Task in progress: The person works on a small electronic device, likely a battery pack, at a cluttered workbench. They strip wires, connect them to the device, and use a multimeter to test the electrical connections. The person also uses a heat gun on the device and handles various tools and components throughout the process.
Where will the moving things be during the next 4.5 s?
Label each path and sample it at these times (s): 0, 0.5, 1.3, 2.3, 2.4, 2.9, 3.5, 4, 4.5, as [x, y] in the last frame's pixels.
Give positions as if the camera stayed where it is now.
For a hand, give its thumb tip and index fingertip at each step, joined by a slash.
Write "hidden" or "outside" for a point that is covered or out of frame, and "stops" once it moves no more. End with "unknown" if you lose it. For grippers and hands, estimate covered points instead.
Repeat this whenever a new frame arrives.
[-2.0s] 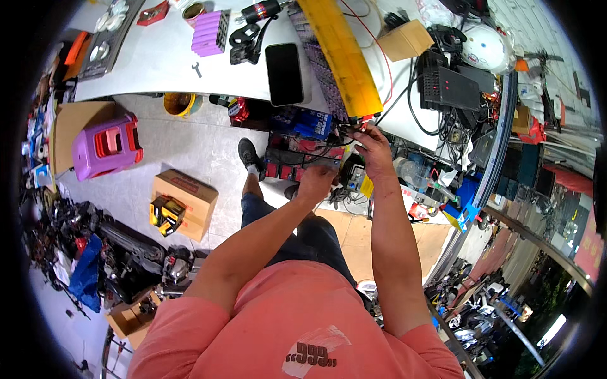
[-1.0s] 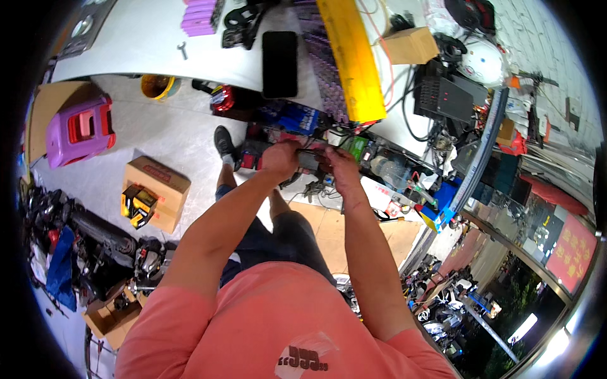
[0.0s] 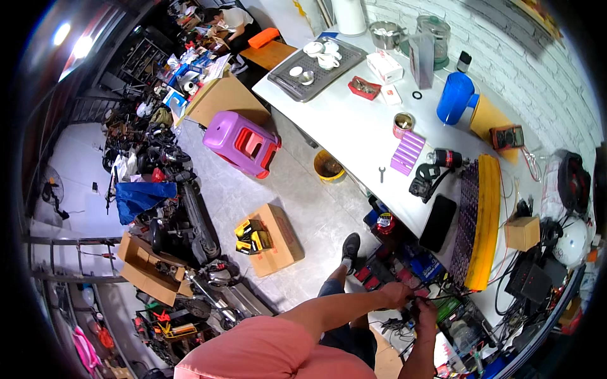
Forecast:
black charger cable: [434, 298] [437, 298] [428, 303] [430, 303] [430, 303] [423, 296] [434, 305] [458, 325] [455, 331]
short black battery wire: hidden hidden hidden [422, 295] [421, 295] [418, 296] [426, 297] [446, 320] [446, 323]
left hand: [405, 302]/[410, 298] [409, 300]/[411, 296] [403, 306]/[404, 302] [405, 307]/[407, 308] [405, 307]/[406, 308] [402, 304]/[399, 305] [412, 307]/[410, 309] [424, 336]/[424, 338] [424, 337]/[422, 338]
right hand: [420, 298]/[418, 298] [420, 298]/[418, 297] [417, 301]/[415, 301] [417, 304]/[415, 304] [417, 304]/[415, 304] [406, 301]/[407, 303] [422, 303]/[418, 305] [443, 333]/[436, 332] [442, 336]/[437, 334]

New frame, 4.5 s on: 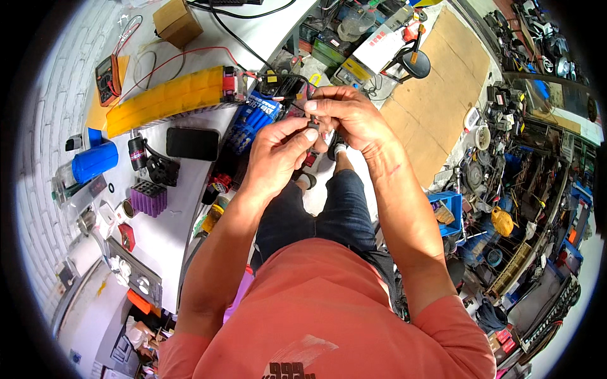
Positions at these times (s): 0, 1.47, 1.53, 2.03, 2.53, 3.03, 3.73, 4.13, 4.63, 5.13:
black charger cable: [302, 81] [256, 76] [253, 76] [256, 81] [269, 88] [282, 99] [287, 121] [286, 117] [282, 132] [275, 127]
left hand: [315, 132]/[322, 129] [266, 132]/[265, 123] [264, 132]/[264, 122] [263, 137]/[269, 127] [266, 151]/[270, 139] [289, 162]/[287, 166] [282, 170]/[281, 164] [278, 161]/[276, 153] [270, 158]/[262, 145] [268, 153]/[266, 144]
right hand: [310, 103]/[310, 109] [274, 112]/[273, 111] [273, 111]/[272, 112] [280, 120]/[270, 116] [280, 107]/[290, 122] [296, 99]/[279, 112] [284, 74]/[276, 93] [275, 131]/[285, 136] [279, 144]/[273, 138] [280, 134]/[278, 137]

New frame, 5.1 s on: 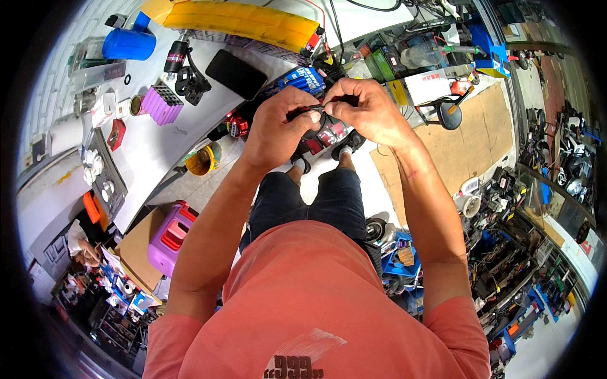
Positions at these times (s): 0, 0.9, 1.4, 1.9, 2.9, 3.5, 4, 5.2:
black charger cable: [332, 99] [337, 104] [335, 88] [334, 88] [336, 74] [334, 99] [340, 95] [385, 100]
left hand: [314, 116]/[316, 109] [318, 119]/[317, 113] [315, 115]/[313, 109] [316, 109]/[317, 106] [319, 107]/[325, 102] [316, 119]/[325, 114] [335, 120]/[336, 123] [286, 133]/[284, 130]
right hand: [332, 107]/[328, 108] [326, 113]/[327, 114] [322, 109]/[323, 112] [331, 104]/[330, 104] [336, 101]/[333, 104] [343, 104]/[340, 102] [337, 111]/[335, 123] [393, 122]/[386, 123]

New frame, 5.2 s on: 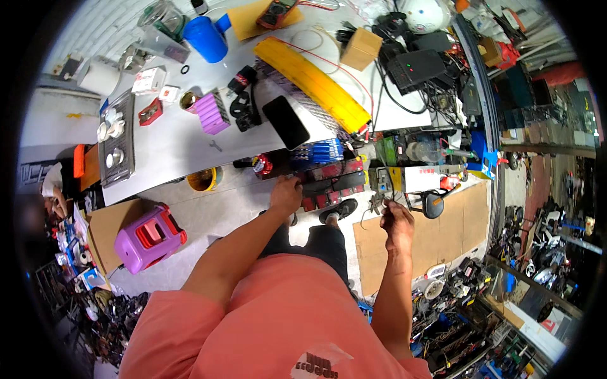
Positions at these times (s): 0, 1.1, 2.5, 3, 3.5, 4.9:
orange digital multimeter: [276, 12] [276, 12] [276, 12] [280, 7] outside [475, 195]
black charger cable: [391, 185] [376, 164] [382, 169] [374, 174] hidden hidden
left hand: [300, 186]/[298, 183] [306, 203]/[305, 195] [304, 30]/[295, 16] [289, 20]/[268, 3] outside [470, 226]/[478, 182]
right hand: [392, 202]/[386, 202] [379, 192]/[372, 194] [384, 196]/[379, 196] [367, 206]/[369, 203] [375, 198]/[373, 200] [485, 211]/[470, 195]

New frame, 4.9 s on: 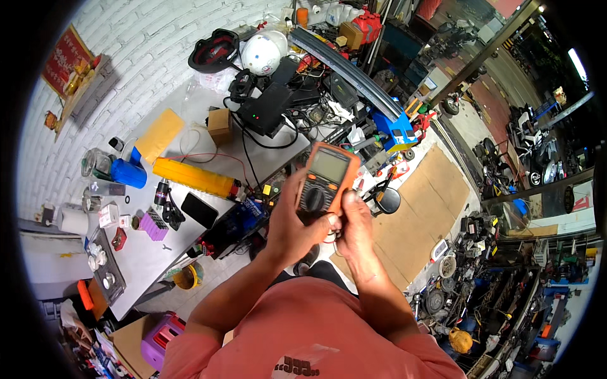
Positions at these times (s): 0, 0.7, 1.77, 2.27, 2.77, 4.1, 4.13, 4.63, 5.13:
orange digital multimeter: [325, 185] [335, 194] [332, 197] [321, 188] [271, 171] [256, 162] stops
black charger cable: hidden hidden hidden hidden hidden hidden hidden [258, 211] [258, 242]
pair of gray multimeter probes: hidden hidden hidden hidden [356, 193] [341, 228] [342, 228] [342, 242] [317, 230]
left hand: [330, 216]/[309, 175] [322, 209]/[328, 198] [323, 207]/[328, 201] [316, 203]/[312, 186] [278, 177]/[278, 175] [294, 234]/[300, 234] [288, 234]/[292, 235] [267, 213]/[264, 210] [259, 249]/[260, 248]
right hand: [354, 190]/[338, 185] [358, 186]/[335, 183] [354, 189]/[333, 187] [340, 177]/[327, 180] [354, 185]/[345, 190] [350, 218]/[337, 221] [353, 217]/[340, 219] [340, 238]/[335, 237] [316, 223]/[311, 225]

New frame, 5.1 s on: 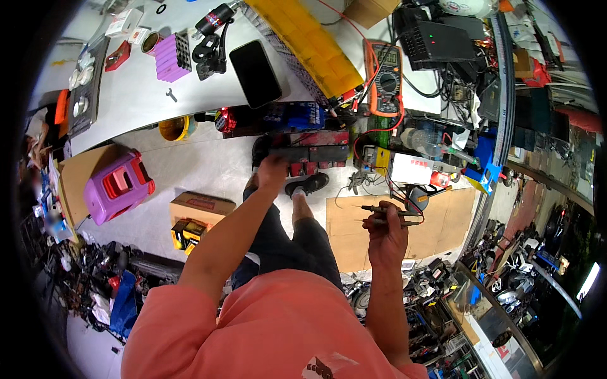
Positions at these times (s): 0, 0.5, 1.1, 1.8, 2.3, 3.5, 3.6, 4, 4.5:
black charger cable: [289, 150] [337, 135] [380, 167] [393, 175] stops
pair of gray multimeter probes: [387, 216] [401, 233] [444, 239] [454, 235] [460, 240] [454, 248] [455, 248] [455, 256] [453, 248]
left hand: [285, 158]/[286, 157] [336, 142]/[333, 134] [420, 182]/[414, 199] [424, 187]/[422, 196] [426, 175]/[418, 201] [425, 179]/[415, 202] [426, 180]/[414, 204] [425, 182]/[413, 201] [429, 183]/[421, 200]
right hand: [393, 209]/[383, 204] [408, 227]/[399, 222] [449, 230]/[443, 224] [459, 224]/[453, 219] [462, 228]/[459, 224] [445, 227]/[445, 227] [446, 227]/[444, 229] [447, 232]/[449, 231] [443, 228]/[445, 217]

